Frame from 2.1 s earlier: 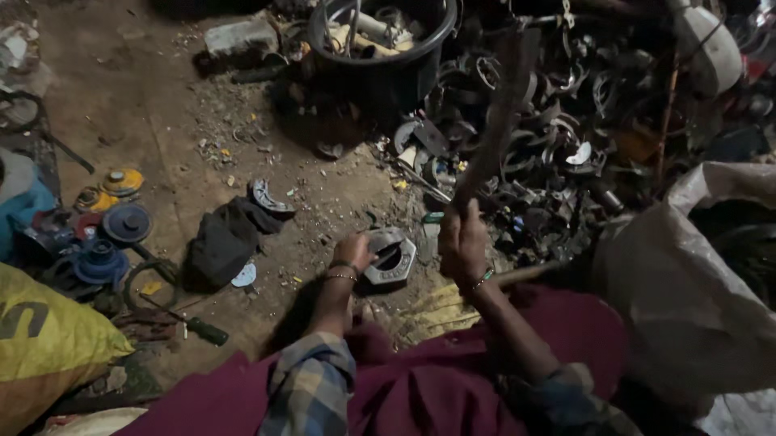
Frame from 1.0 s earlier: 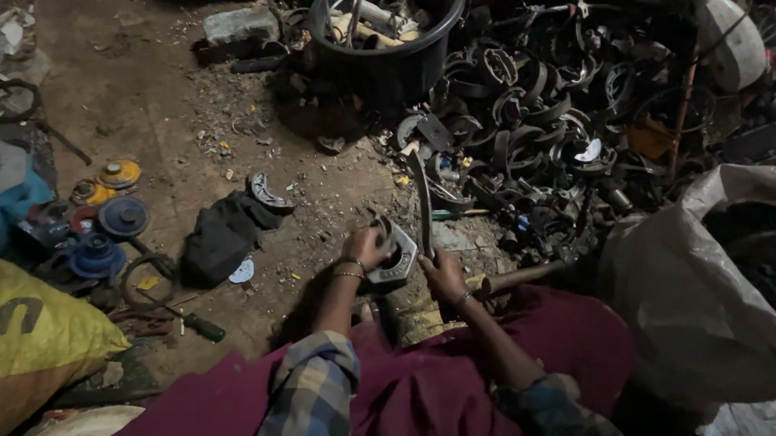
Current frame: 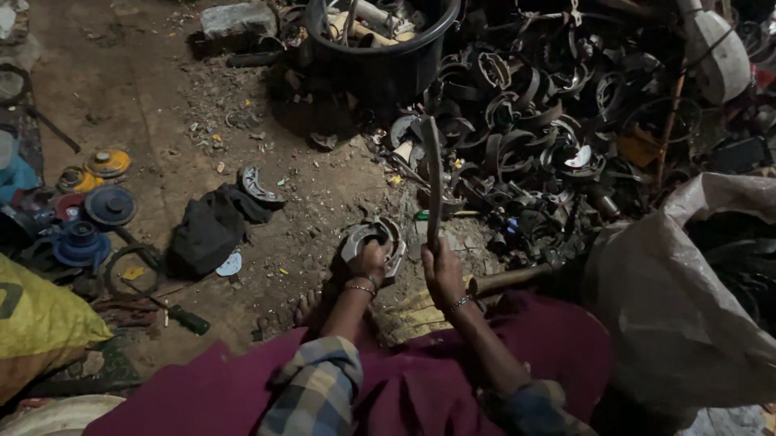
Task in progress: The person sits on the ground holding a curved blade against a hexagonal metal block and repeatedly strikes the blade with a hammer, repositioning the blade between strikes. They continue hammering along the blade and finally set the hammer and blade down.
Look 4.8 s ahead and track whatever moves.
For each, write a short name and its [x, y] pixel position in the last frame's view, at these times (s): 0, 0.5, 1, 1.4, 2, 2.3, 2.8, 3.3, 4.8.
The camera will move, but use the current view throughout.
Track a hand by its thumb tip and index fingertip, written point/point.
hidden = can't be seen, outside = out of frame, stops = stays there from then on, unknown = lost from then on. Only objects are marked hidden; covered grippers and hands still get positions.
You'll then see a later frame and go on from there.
long curved machete: [435, 188] [429, 188] [426, 188] [408, 230] [399, 226] [392, 231] [533, 164] [451, 156] [393, 235]
curved metal brake shoe: [378, 230] [376, 231] [376, 232] [372, 231] [363, 241] [367, 237] [372, 236] [363, 250] [371, 244]
left hand: [393, 244]/[387, 247] [396, 251]/[389, 242] [394, 245]/[386, 241] [382, 262]/[382, 240] [361, 254]/[362, 231] [376, 251]/[369, 222] [366, 246]/[369, 226] [356, 263]/[348, 248] [372, 261]/[366, 243]
right hand: [423, 251]/[427, 247] [413, 251]/[419, 248] [415, 252]/[422, 249] [403, 265]/[416, 266] [397, 263]/[410, 259] [400, 279]/[408, 272] [442, 224]/[445, 222] [428, 239]/[433, 238] [411, 262]/[413, 252]

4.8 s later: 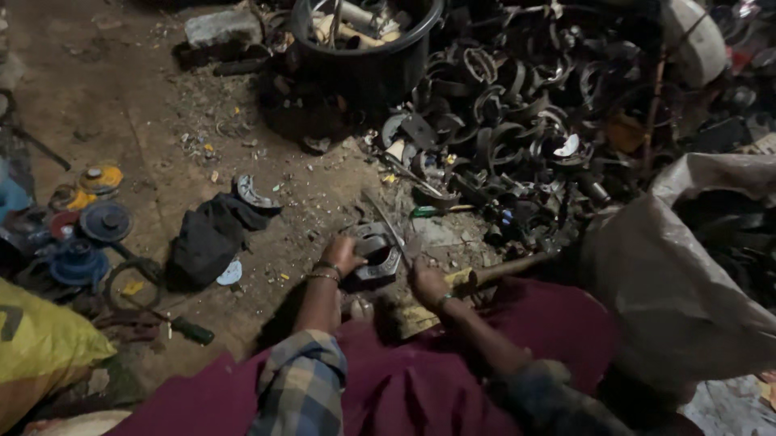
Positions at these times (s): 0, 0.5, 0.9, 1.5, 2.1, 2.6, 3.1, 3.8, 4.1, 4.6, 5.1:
long curved machete: [390, 234] [409, 228] [494, 157] [465, 170] [418, 219] [460, 182] [472, 162] [407, 224] [442, 160] [428, 175] [428, 174]
left hand: [371, 262]/[364, 243] [371, 261]/[365, 241] [372, 262]/[364, 245] [370, 261]/[362, 244] [370, 259]/[355, 245] [366, 260]/[358, 244] [369, 259]/[360, 249] [364, 258]/[355, 246] [360, 257]/[351, 246] [362, 254]/[354, 238] [358, 246]/[354, 239]
right hand: [410, 260]/[411, 250] [414, 253]/[421, 247] [431, 236]/[436, 227] [431, 234]/[435, 228] [416, 247]/[425, 237] [423, 243]/[427, 231] [428, 236]/[436, 224] [411, 247]/[418, 242] [421, 236]/[428, 228] stops

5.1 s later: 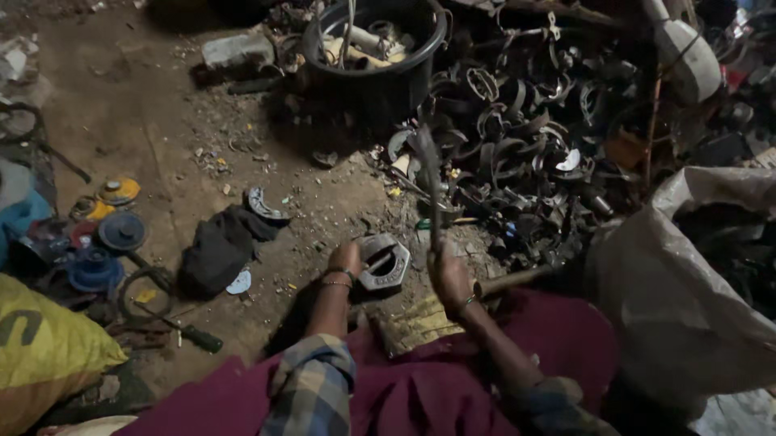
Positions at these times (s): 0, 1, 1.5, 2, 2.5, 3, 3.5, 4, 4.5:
long curved machete: [433, 188] [412, 239] [406, 245] [395, 244] [422, 211] [480, 194] [510, 174] [476, 154] [446, 174]
right hand: [428, 251]/[438, 242] [420, 263]/[427, 264] [421, 267]/[428, 264] [419, 263]/[425, 257] [421, 249]/[427, 246] [429, 239]/[435, 237] [437, 238]/[442, 236] [436, 236]/[445, 230] [431, 244]/[441, 239]

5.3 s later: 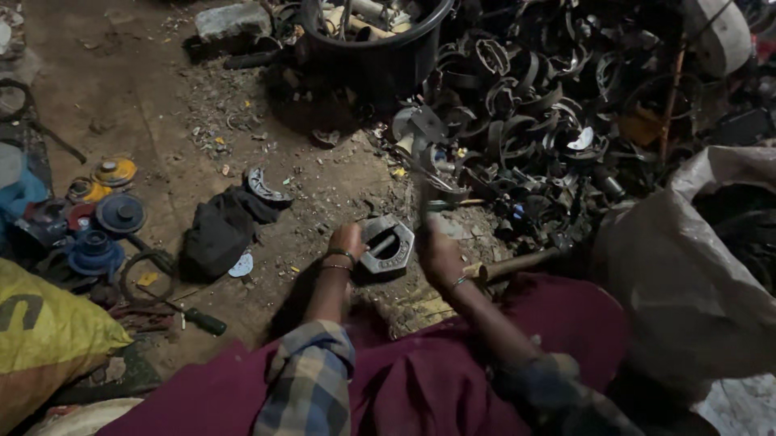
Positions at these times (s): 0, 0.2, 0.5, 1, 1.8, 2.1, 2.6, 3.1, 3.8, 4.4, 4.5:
long curved machete: [423, 188] [424, 206] [477, 149] [419, 191] [417, 209] [412, 191] [410, 197] [398, 197] [392, 218] [395, 226] [402, 210]
left hand: [368, 247]/[360, 236] [363, 243]/[354, 231] [367, 249]/[359, 238] [365, 263]/[358, 241] [379, 255]/[386, 240] [388, 262]/[389, 249] [391, 265]/[384, 251] [386, 263]/[381, 253] stops
right hand: [419, 233]/[427, 223] [423, 243]/[432, 239] [434, 226]/[439, 218] [415, 242]/[427, 240] [413, 250]/[423, 253] [416, 240]/[426, 232] [416, 246]/[422, 238] [413, 247]/[419, 242] [414, 259]/[419, 243] [408, 252]/[414, 246] [410, 247]/[418, 240]

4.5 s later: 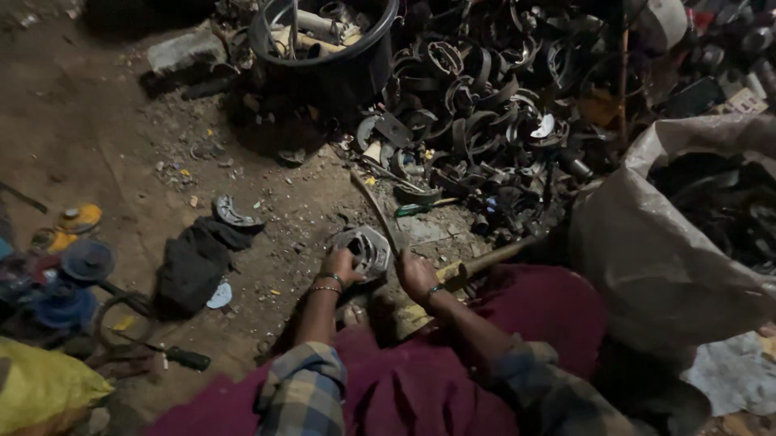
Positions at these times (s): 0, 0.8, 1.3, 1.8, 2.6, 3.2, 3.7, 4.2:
long curved machete: [380, 218] [385, 228] [373, 235] [373, 233] [435, 175] [414, 161] [451, 155] [432, 149]
left hand: [367, 276]/[360, 262] [362, 254]/[357, 239] [355, 245]/[349, 234] [360, 252]/[353, 232] [364, 248]/[361, 230] [361, 257]/[354, 237] [366, 257]/[364, 238] [361, 256]/[351, 241]
right hand: [392, 254]/[400, 245] [386, 267]/[398, 260] [393, 269]/[395, 255] [395, 271]/[396, 258] [408, 238]/[417, 229] [407, 233]/[413, 222] [415, 232]/[417, 216] [412, 230]/[416, 221]

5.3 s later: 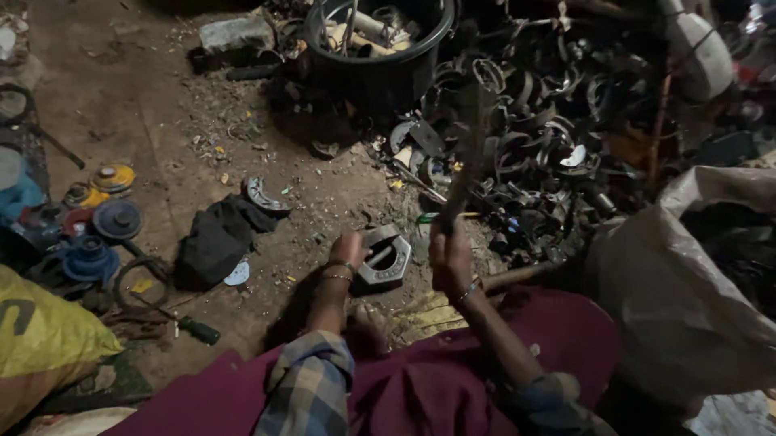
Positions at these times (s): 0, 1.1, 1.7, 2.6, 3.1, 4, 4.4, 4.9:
long curved machete: [469, 157] [481, 156] [466, 145] [397, 237] [405, 221] [480, 149] [401, 233] [399, 240]
right hand: [433, 237]/[434, 232] [433, 229]/[434, 229] [430, 235]/[432, 228] [409, 249]/[422, 254] [411, 241]/[417, 241] [440, 225]/[438, 222] [408, 257]/[419, 250] [414, 259]/[421, 256]

